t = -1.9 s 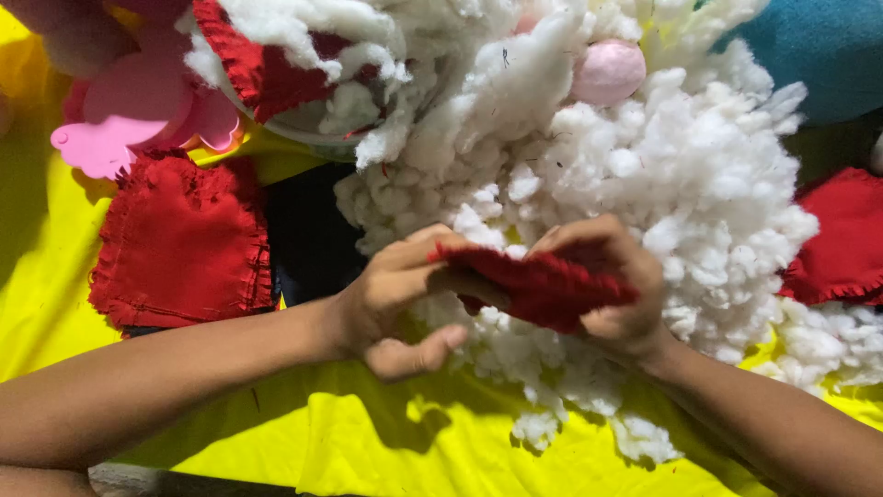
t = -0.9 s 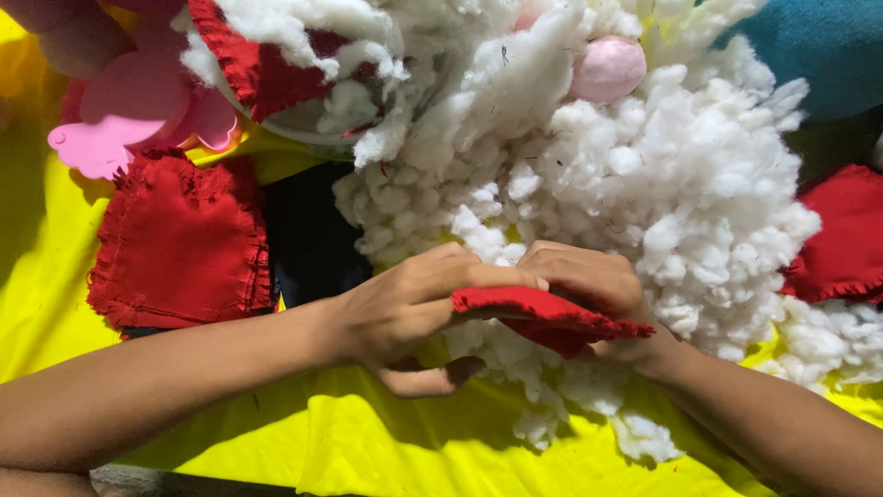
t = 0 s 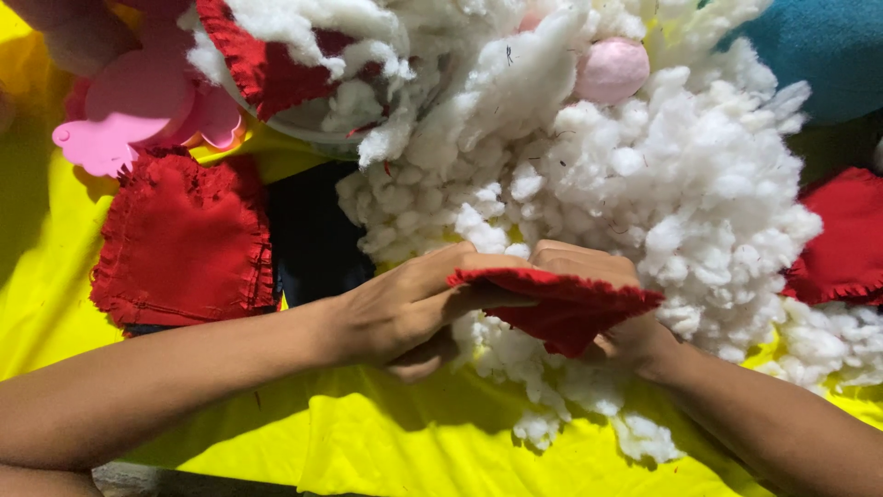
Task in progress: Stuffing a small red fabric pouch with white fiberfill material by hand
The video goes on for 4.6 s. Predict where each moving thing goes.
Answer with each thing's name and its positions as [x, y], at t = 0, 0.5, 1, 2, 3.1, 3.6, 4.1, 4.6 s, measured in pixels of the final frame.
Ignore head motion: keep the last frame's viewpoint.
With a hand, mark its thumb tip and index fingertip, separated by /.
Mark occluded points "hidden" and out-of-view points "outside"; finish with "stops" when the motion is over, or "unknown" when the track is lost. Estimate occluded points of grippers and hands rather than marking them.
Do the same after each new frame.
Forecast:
small red fabric pouch: [556, 305] [531, 243] [558, 292] [530, 231] [494, 186] [496, 198] [510, 220] [530, 264]
left hand: [483, 283]/[533, 279] [466, 298]/[485, 253] [490, 321]/[526, 290] [472, 284]/[491, 236] [442, 267]/[456, 209] [425, 267]/[457, 211] [442, 283]/[474, 228] [454, 323]/[491, 268]
right hand: [586, 289]/[570, 268] [525, 313]/[550, 307] [518, 314]/[519, 293] [509, 295]/[520, 279] [588, 258]/[588, 247] [582, 244]/[593, 224] [575, 266]/[571, 250] [542, 295]/[583, 271]

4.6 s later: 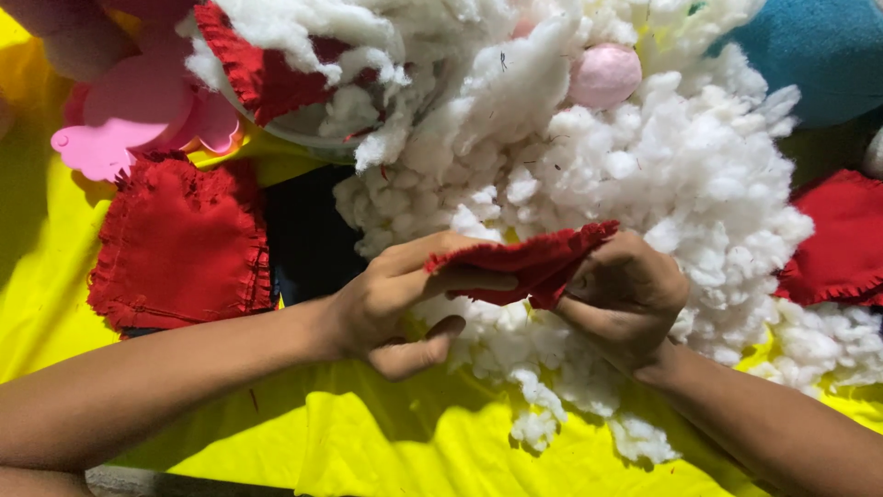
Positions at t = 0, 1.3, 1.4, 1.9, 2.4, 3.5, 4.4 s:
small red fabric pouch: [527, 265] [549, 289] [542, 278] [520, 244] [501, 220] [519, 239] [538, 266]
left hand: [452, 323]/[488, 269] [474, 349]/[522, 295] [475, 330]/[515, 275] [462, 298]/[490, 235] [459, 276]/[473, 211] [462, 298]/[490, 235] [472, 326]/[513, 267]
right hand: [539, 296]/[580, 272] [537, 323]/[547, 289] [530, 332]/[538, 240] [560, 273]/[550, 260] [562, 276]/[595, 245] [572, 283]/[616, 253] [540, 310]/[566, 258]

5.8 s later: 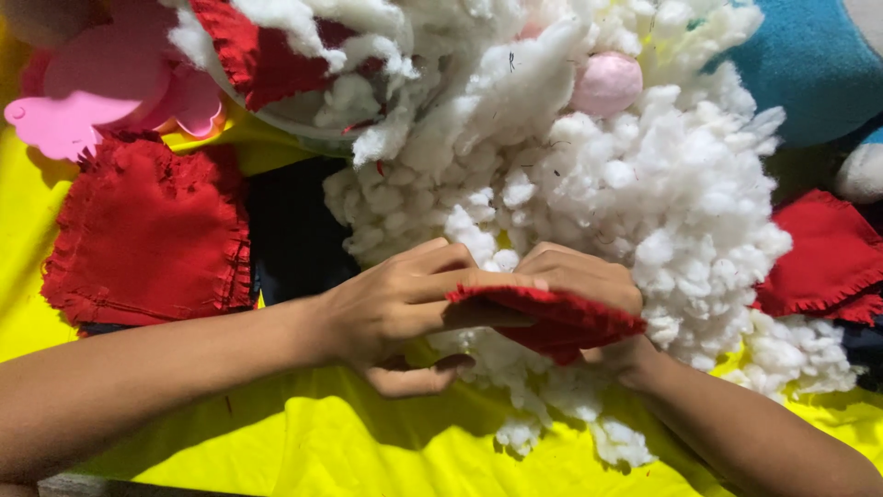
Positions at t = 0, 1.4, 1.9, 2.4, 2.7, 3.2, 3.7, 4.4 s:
small red fabric pouch: [555, 320] [536, 323] [524, 324] [529, 318] [526, 307] [530, 322] [485, 233] [451, 217]
left hand: [461, 362]/[510, 311] [473, 312]/[480, 305] [474, 306]/[471, 301] [483, 313]/[469, 309] [474, 289]/[467, 290] [478, 328]/[473, 315] [427, 238]/[450, 210] [422, 270]/[475, 294]
right hand: [564, 348]/[514, 297] [574, 352]/[507, 304] [549, 347]/[506, 304] [542, 310]/[528, 311] [521, 334]/[532, 294] [567, 326]/[529, 307] [563, 278]/[586, 235] [481, 307]/[513, 300]

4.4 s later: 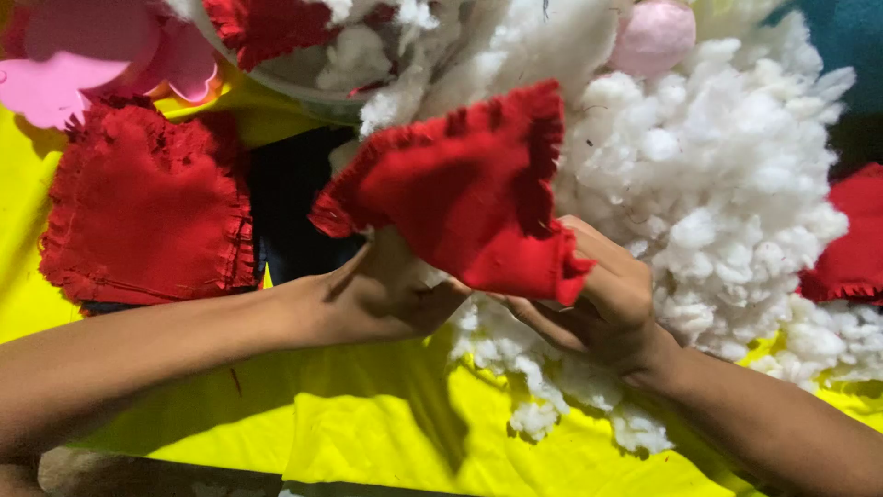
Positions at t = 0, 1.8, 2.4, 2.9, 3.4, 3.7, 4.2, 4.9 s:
small red fabric pouch: [466, 193] [458, 175] [479, 229] [475, 199] [470, 185] [470, 189] [478, 205] [486, 228]
small white fiberfill tuft: hidden [594, 235] [590, 247] [587, 258] [600, 260] [587, 275] [585, 274] [578, 288]
left hand: [434, 250]/[490, 274] [450, 203]/[465, 219] [486, 290]/[463, 247] [473, 243]/[422, 261] [461, 220]/[463, 215] [463, 226]/[450, 240] [476, 244]/[466, 276] [500, 288]/[466, 238]
right hand: [498, 293]/[532, 286] [576, 253]/[601, 233] [538, 293]/[544, 270] [584, 267]/[608, 247] [593, 267]/[598, 241] [613, 288]/[611, 272] [587, 281]/[620, 260] [581, 299]/[599, 278]

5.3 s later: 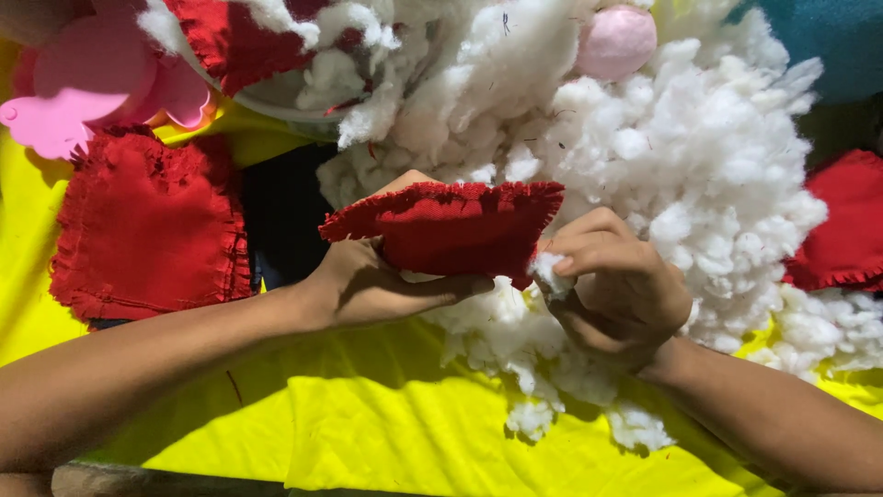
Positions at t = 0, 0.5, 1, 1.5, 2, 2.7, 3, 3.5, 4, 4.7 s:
small red fabric pouch: [455, 229] [448, 226] [446, 226] [459, 237] [462, 294] [470, 261] [481, 281] [492, 285] [487, 279] [491, 285]
left hand: [420, 222]/[469, 223] [418, 201]/[465, 212] [417, 222]/[466, 222] [480, 287]/[470, 215] [445, 315]/[483, 281] [480, 282]/[479, 256] [483, 305]/[496, 269] [480, 314]/[495, 278] [484, 289]/[486, 270] [483, 303]/[490, 273]
right hand: [557, 297]/[572, 272] [547, 278]/[547, 257] [531, 266]/[533, 248] [529, 283]/[524, 264] [521, 304]/[518, 241] [527, 291]/[516, 262] [525, 290]/[517, 274] [506, 304]/[523, 282] [508, 308]/[516, 279] [499, 299]/[505, 278]

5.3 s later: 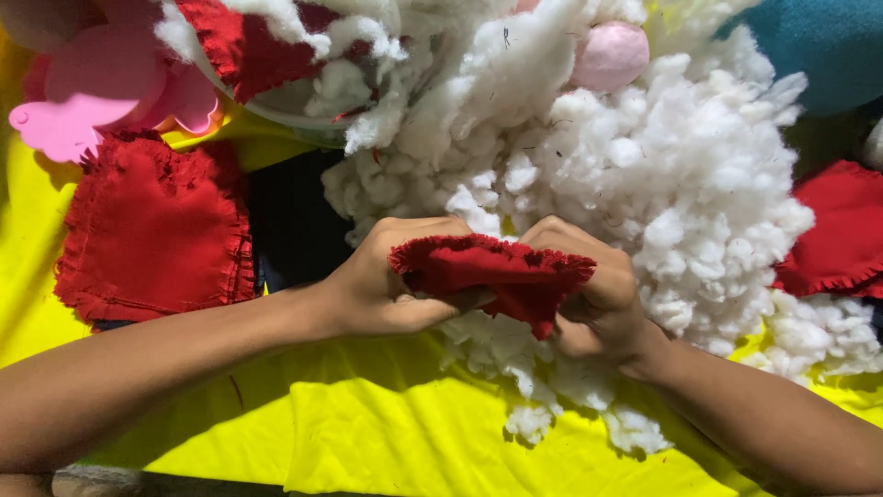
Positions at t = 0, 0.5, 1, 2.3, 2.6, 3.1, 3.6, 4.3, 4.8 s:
small red fabric pouch: [497, 276] [503, 290] [522, 289] [529, 311] [529, 295] [519, 296] [512, 297] [511, 294] [505, 291]
left hand: [487, 295]/[483, 273] [482, 314]/[496, 262] [481, 302]/[492, 258] [493, 328]/[503, 282] [492, 306]/[487, 267] [488, 317]/[492, 269] [488, 294]/[485, 267] [486, 297]/[489, 267] [486, 291]/[492, 260]
right hand: [518, 311]/[514, 285] [517, 303]/[527, 297] [519, 309]/[510, 278] [504, 317]/[513, 303] [504, 311]/[495, 286] [500, 304]/[507, 284] [516, 308]/[504, 277] [499, 307]/[495, 278] [514, 313]/[507, 282]

